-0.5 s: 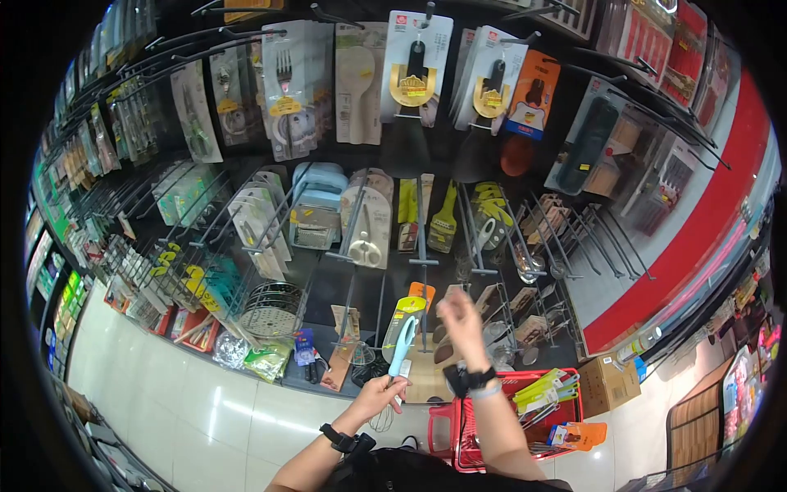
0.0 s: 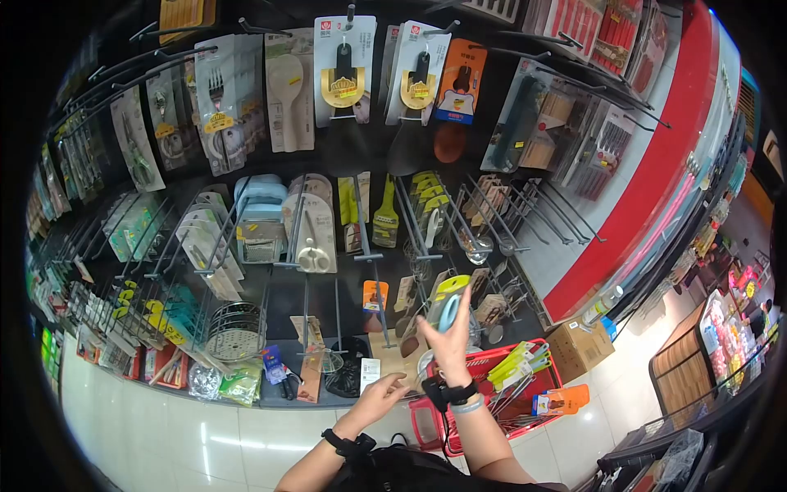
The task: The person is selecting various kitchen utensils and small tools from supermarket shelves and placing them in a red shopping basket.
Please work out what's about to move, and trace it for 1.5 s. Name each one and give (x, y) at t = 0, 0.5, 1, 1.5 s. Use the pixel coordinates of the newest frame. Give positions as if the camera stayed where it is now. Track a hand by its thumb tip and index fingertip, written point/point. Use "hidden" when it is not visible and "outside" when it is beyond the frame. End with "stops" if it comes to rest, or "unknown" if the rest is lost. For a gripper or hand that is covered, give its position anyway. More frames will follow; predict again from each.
light blue peeler on yellow-green card: (449, 307) (459, 271) (439, 230) (447, 232)
left hand: (407, 387)/(403, 374) (387, 391)/(386, 384) (377, 394)/(375, 387) (368, 404)/(372, 398)
right hand: (426, 312)/(478, 280) (433, 281)/(482, 251) (416, 237)/(458, 211) (417, 370)/(424, 356)

